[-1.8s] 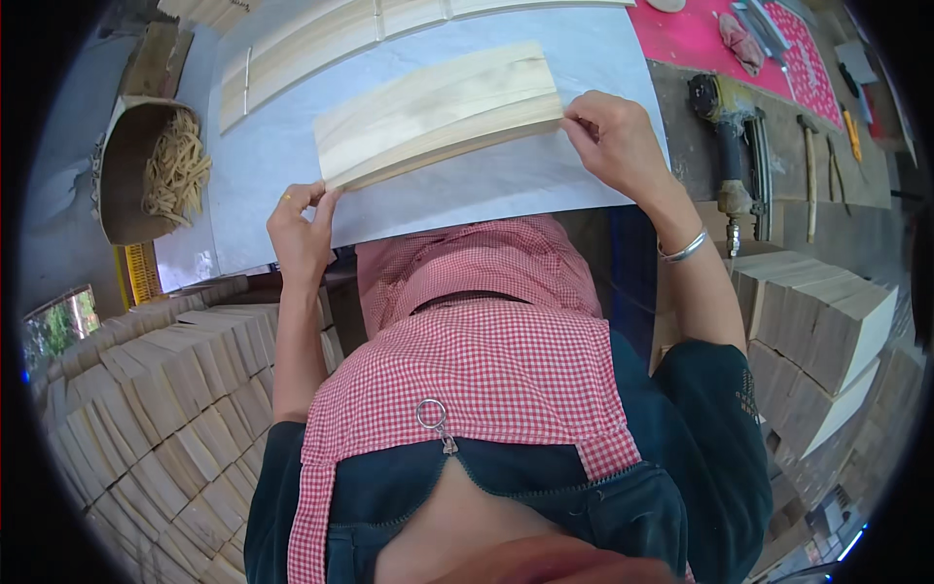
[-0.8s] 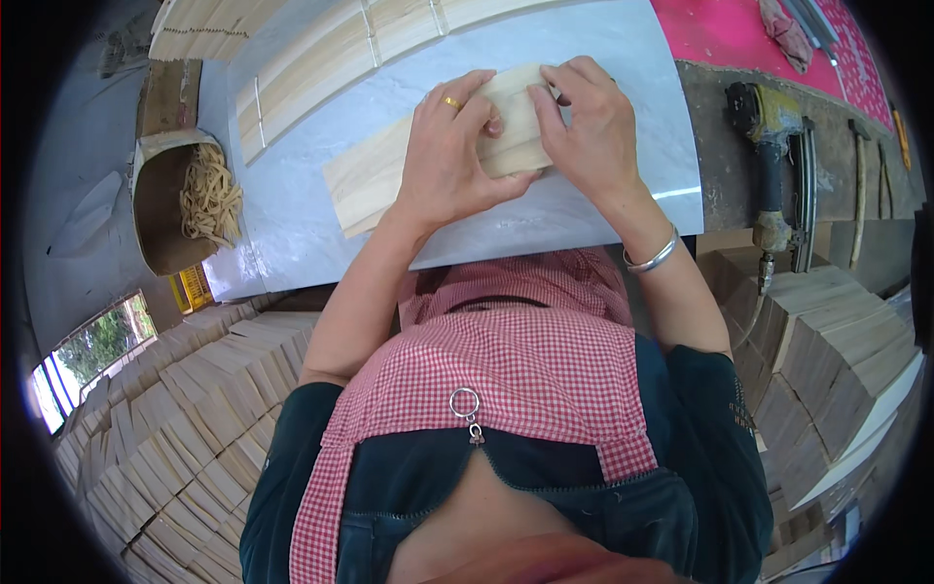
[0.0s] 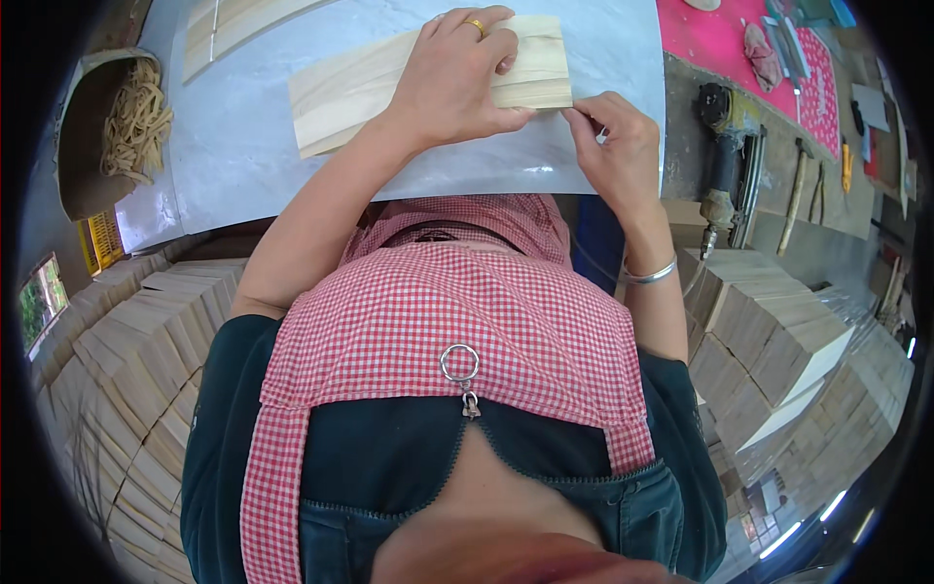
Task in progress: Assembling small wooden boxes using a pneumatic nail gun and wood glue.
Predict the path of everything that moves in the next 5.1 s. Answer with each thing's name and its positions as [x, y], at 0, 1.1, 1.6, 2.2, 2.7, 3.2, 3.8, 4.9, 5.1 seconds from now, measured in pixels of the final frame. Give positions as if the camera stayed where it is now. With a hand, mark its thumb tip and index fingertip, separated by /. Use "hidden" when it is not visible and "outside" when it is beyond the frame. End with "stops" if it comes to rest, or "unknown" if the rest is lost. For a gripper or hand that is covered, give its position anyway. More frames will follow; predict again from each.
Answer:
stack of short wooden boards: [429, 85] [426, 78] [432, 79] [428, 83] [435, 83] [438, 84] [423, 87] [479, 59] [480, 58]
pneumatic nail gun: [725, 153] [737, 165] [671, 168] [658, 131] [655, 113] [645, 54] [647, 51] [613, 126] [612, 122]
left hand: [519, 105]/[498, 67] [536, 97]/[522, 54] [545, 102]/[530, 59] [546, 97]/[529, 54] [541, 98]/[524, 60] [534, 98]/[525, 60] [500, 111]/[486, 52] [425, 129]/[404, 87] [423, 131]/[404, 88]
right hand: [578, 119]/[576, 111] [726, 163]/[737, 173] [657, 186]/[671, 184] [646, 146]/[662, 157] [647, 123]/[664, 143] [638, 65]/[658, 86] [637, 66]/[658, 87] [604, 153]/[626, 154] [607, 150]/[629, 144]

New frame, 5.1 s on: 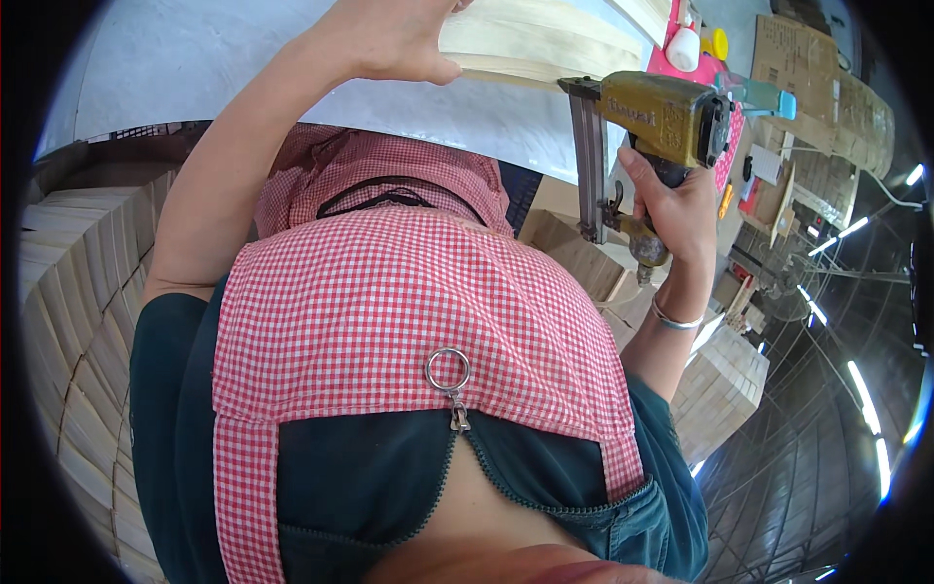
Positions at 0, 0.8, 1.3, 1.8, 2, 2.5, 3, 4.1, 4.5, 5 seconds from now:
stack of short wooden boards: [533, 38] [490, 19] [487, 12] [466, 29] [460, 34] [483, 34] [514, 40] [480, 3] [469, 22] [472, 39]
pneumatic nail gun: [642, 142] [536, 126] [541, 92] [518, 52] [530, 24] outside [658, 30] [722, 131] [657, 138] [655, 148]
left hand: [450, 76]/[447, 27] [425, 75]/[431, 22] [439, 72]/outside [446, 74]/outside [453, 67]/outside [449, 69]/outside [479, 86]/outside [447, 28]/[483, 1] [420, 72]/[476, 39] [478, 63]/[535, 10]
right hand: [623, 158]/[633, 157] [529, 157]/[546, 137] [540, 132]/[556, 114] [537, 97]/[554, 82] [552, 73]/[571, 65] [564, 32]/[591, 53] [648, 60]/[659, 76] [701, 131]/[698, 143] [646, 152]/[669, 145] [649, 147]/[669, 140]

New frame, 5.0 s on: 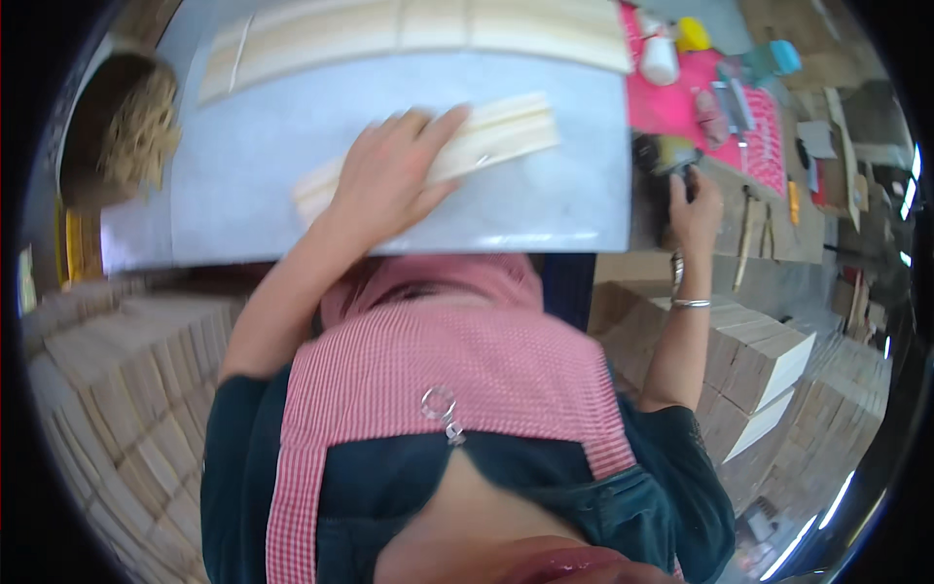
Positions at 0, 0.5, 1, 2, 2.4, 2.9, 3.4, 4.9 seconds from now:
small jar of wood filler: [683, 39] [680, 41] [703, 50] [569, 205] stops
yellow jar lid: [693, 34] [690, 34] [720, 43] [614, 169] [612, 188] [601, 190] stops
left hand: [444, 174]/[460, 110] [430, 177]/[436, 105] [446, 173]/[450, 101] [560, 230]/[567, 171] [567, 237]/[564, 163] [508, 259]/[518, 212] [497, 254]/[508, 209] [480, 254]/[496, 211]
right hand: [673, 179]/[692, 163] [684, 35]/[710, 35] [693, 50]/[718, 36] [617, 160]/[618, 163] [626, 153]/[635, 147] [678, 65]/[683, 67] [678, 66]/[680, 67] [674, 73]/[664, 67]

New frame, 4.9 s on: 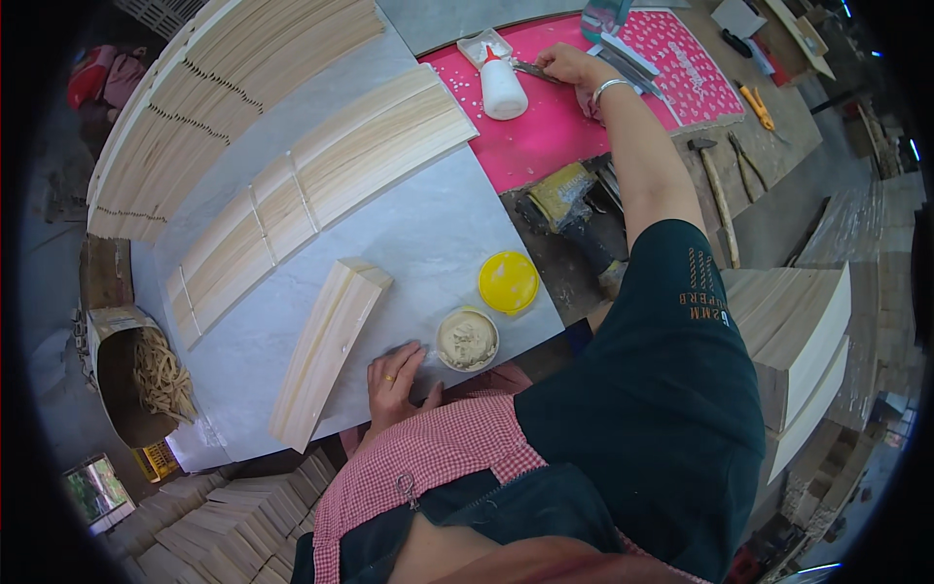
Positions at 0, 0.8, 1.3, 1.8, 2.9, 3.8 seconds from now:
thin metal scraper blade: [534, 70] [529, 69] [536, 52] [535, 78] [522, 70] [408, 295]
left hand: [437, 387]/[425, 351] [434, 387]/[422, 354] [436, 386]/[424, 353] [435, 386]/[425, 353] [435, 385]/[424, 354] [385, 381]/[359, 361]
right hand: [548, 70]/[537, 71] [544, 69]/[529, 68] [547, 58]/[535, 54] [547, 75]/[545, 81] [526, 72]/[518, 72] [456, 299]/[433, 278]

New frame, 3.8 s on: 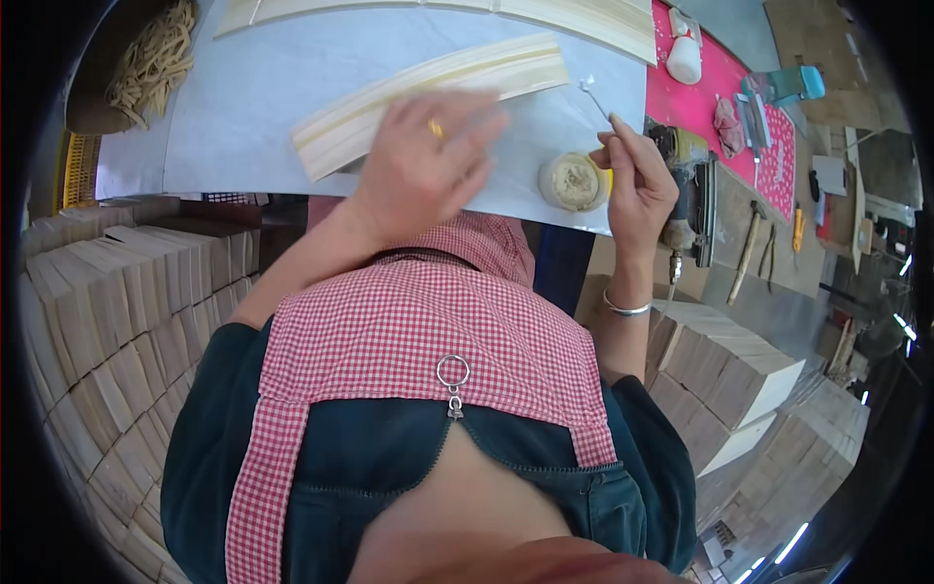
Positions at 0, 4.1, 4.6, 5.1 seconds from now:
thin metal scraper blade: [598, 105] [477, 111] [510, 103] [523, 91]
right hand: [610, 144]/[611, 114] [498, 148]/[488, 121] [528, 137]/[518, 109] [533, 122]/[528, 98]

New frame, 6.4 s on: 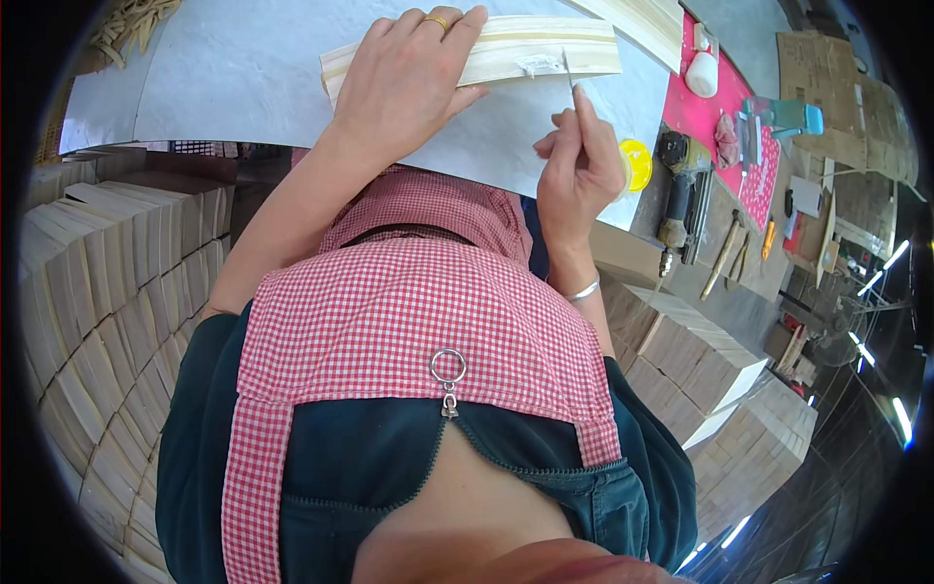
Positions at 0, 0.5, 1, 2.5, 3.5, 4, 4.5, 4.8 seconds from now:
thin metal scraper blade: [569, 77] [550, 94] [527, 86] [518, 83] [589, 87] [505, 80] [564, 78] [511, 90]
right hand: [557, 121]/[562, 90] [559, 134]/[559, 104] [542, 130]/[540, 98] [537, 127]/[532, 98] [582, 121]/[585, 94] [529, 122]/[522, 93] [567, 119]/[571, 91] [527, 125]/[523, 96]

